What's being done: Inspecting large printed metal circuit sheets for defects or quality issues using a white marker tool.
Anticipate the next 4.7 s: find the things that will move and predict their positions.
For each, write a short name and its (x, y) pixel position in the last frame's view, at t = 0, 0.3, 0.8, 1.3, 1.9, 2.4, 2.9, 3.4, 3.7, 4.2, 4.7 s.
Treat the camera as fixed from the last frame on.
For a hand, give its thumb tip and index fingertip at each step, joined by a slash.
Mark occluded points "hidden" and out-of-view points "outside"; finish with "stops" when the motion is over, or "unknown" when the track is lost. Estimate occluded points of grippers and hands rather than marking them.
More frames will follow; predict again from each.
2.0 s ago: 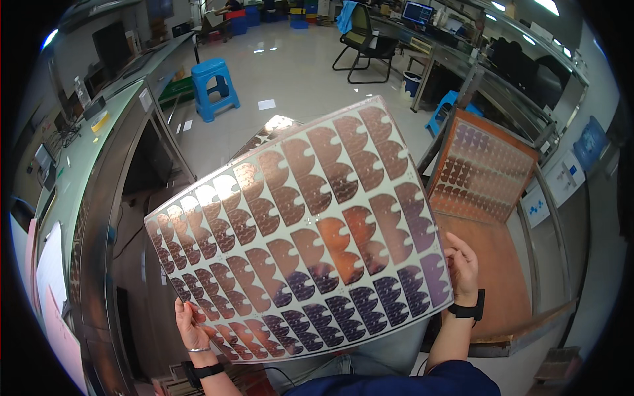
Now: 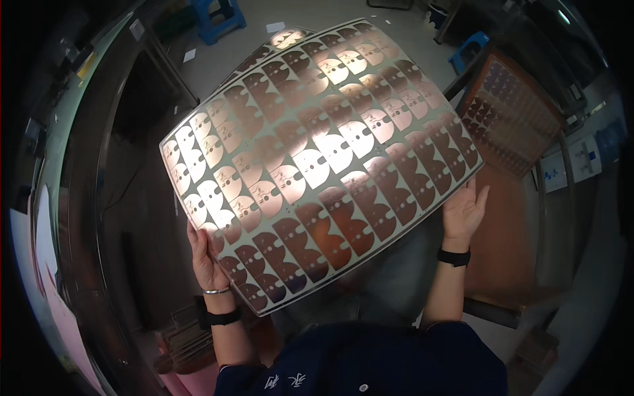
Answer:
copper-patterned circuit sheet: (319, 163) (302, 181) (319, 161) (329, 152) (328, 134) (351, 98) (492, 133) (501, 190) (497, 139) (504, 111) (503, 111)
copper-patterned circuit sheet: (275, 45) (275, 45) (275, 45) (275, 45) (275, 45) (275, 45) (275, 45) (275, 45) (275, 45) (275, 45) (317, 132)
left hand: (198, 233)/(193, 215) (204, 217)/(199, 196) (213, 219)/(211, 193) (218, 227)/(212, 199) (214, 232)/(200, 209) (215, 218)/(206, 197) (283, 180)/(292, 161) (257, 171)/(262, 160) (247, 162)/(249, 154) (249, 163)/(254, 161) (263, 173)/(266, 167)
right hand: (487, 183)/(471, 160) (464, 186)/(464, 171) (475, 196)/(471, 193) (476, 199)/(472, 199) (487, 194)/(479, 180) (470, 217)/(462, 176) (536, 220)/(543, 201) (536, 210)/(538, 206) (524, 137)/(527, 143) (461, 120)/(482, 117) (405, 96)/(403, 81)

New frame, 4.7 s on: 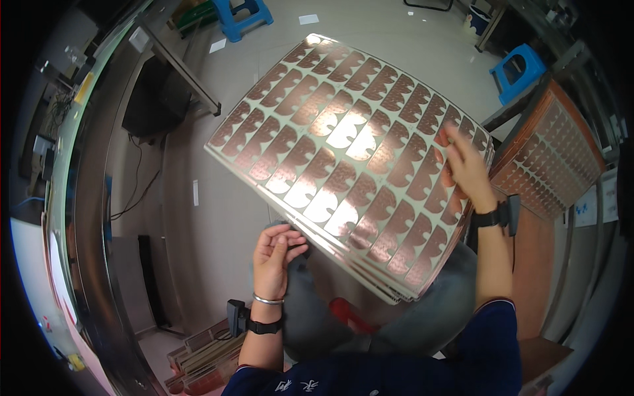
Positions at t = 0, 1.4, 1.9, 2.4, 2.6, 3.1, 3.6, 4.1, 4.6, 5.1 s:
copper-patterned circuit sheet: (349, 158) (333, 225) (329, 238) (326, 238) (324, 242) (351, 244) (379, 232) (381, 226) (374, 235) (341, 188)
left hand: (283, 238)/(288, 228) (223, 305)/(238, 283) (246, 300)/(250, 274) (233, 286)/(245, 271) (229, 287)/(236, 275) (233, 280)/(236, 273) (230, 277)/(237, 283) (225, 275)/(237, 285) (196, 279)/(212, 272) (290, 303)/(294, 278)
right hand: (457, 148)/(457, 127) (456, 273)/(451, 254) (508, 257)/(501, 235) (502, 255)/(499, 245) (507, 260)/(502, 245) (519, 276)/(515, 258) (522, 288)/(519, 273) (521, 294)/(517, 272) (499, 304)/(493, 292) (414, 310)/(409, 286)

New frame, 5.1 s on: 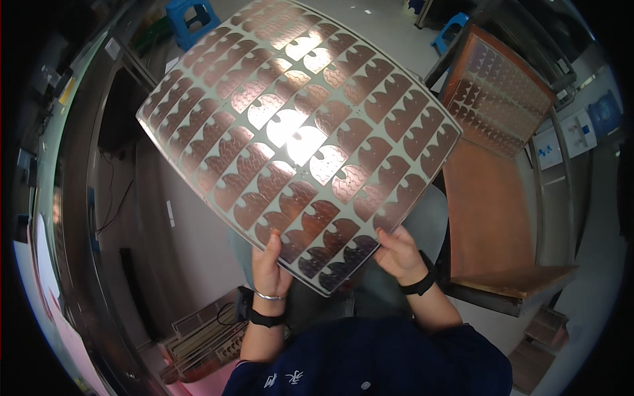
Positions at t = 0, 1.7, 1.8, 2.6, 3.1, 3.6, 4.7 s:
copper-patterned circuit sheet: (297, 134) (297, 170) (301, 166) (319, 146) (321, 146) (327, 170) (324, 169)
left hand: (267, 236)/(268, 216) (218, 253)/(225, 256) (213, 250)/(223, 257) (168, 248)/(191, 216) (220, 242)/(220, 221) (220, 232)/(224, 218) (215, 242)/(215, 226)
right hand: (389, 227)/(378, 207) (427, 199)/(417, 186) (427, 198)/(416, 187) (443, 160)/(433, 142) (479, 161)/(471, 145) (466, 174)/(464, 163) (472, 174)/(471, 160)

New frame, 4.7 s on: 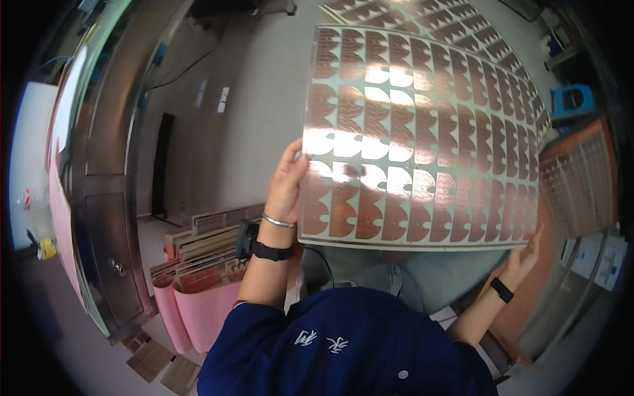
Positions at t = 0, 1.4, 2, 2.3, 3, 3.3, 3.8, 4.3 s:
copper-patterned circuit sheet: (428, 144) (443, 105) (445, 113) stops
white pen-shaped tool: hidden outside outside outside outside outside outside (435, 273)
left hand: (308, 155)/(314, 139) outside outside/(119, 3) outside/(121, 0) (127, 1)/(120, 4) (108, 12)/(105, 15) (289, 9)/outside (389, 244)/(395, 244)
right hand: (536, 236)/(540, 223) (505, 195)/(509, 179) (493, 286)/(502, 278) (471, 293)/(478, 289) (479, 245)/(487, 244) (483, 262)/(490, 258) (533, 243)/(541, 234) (437, 259)/(420, 256)

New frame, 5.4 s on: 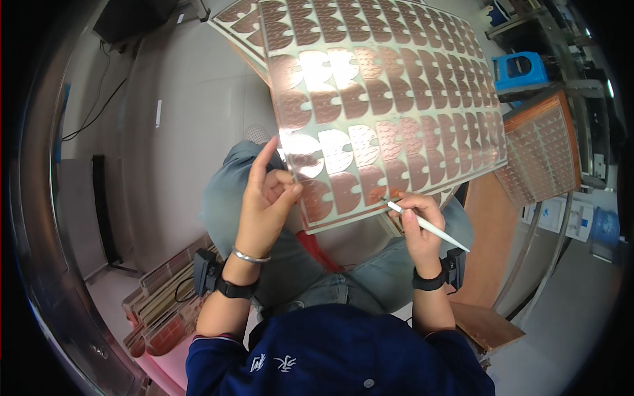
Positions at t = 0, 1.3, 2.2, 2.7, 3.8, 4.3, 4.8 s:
copper-patterned circuit sheet: (386, 99) (402, 108) (403, 108) hidden (397, 113) stops
white pen-shaped tool: (426, 225) (391, 239) (388, 239) (389, 240) (378, 246) (381, 241) (382, 244)
left hand: (301, 187)/(276, 142) (316, 179)/(318, 207) (318, 177)/(318, 203) unknown
right hand: (401, 211)/(401, 206) (341, 220)/(350, 217) (338, 218)/(346, 215) (335, 218)/(348, 218) (336, 217)/(346, 217) stops

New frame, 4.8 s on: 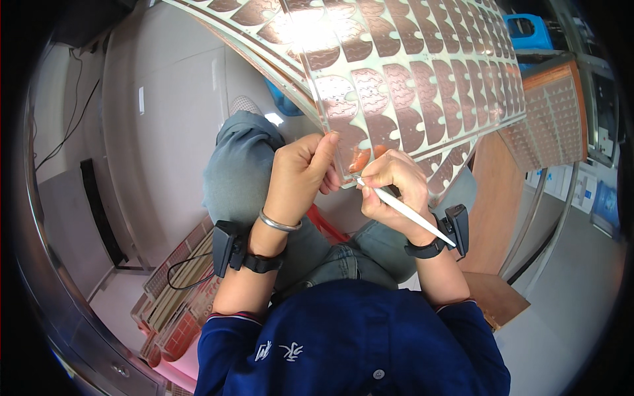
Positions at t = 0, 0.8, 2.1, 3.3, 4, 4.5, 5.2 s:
copper-patterned circuit sheet: (416, 64) (414, 58) (404, 38) (413, 38) (358, 113) (353, 119) (425, 126)
white pen-shaped tool: (405, 211) (403, 210) (406, 211) (418, 214) (517, 218) (502, 211) (520, 246)
left hand: (334, 134)/(336, 167) (337, 135)/(336, 168) (337, 141)/(340, 170) (339, 139)/(343, 168) (223, 234)/(237, 246) (183, 188)/(201, 195) (178, 181)/(196, 191)
right hand: (365, 184)/(378, 184) (360, 181)/(372, 180) (366, 187)/(378, 186) (374, 189)/(385, 188) (523, 192)/(521, 182) (500, 189)/(500, 180) (525, 214)/(528, 204)

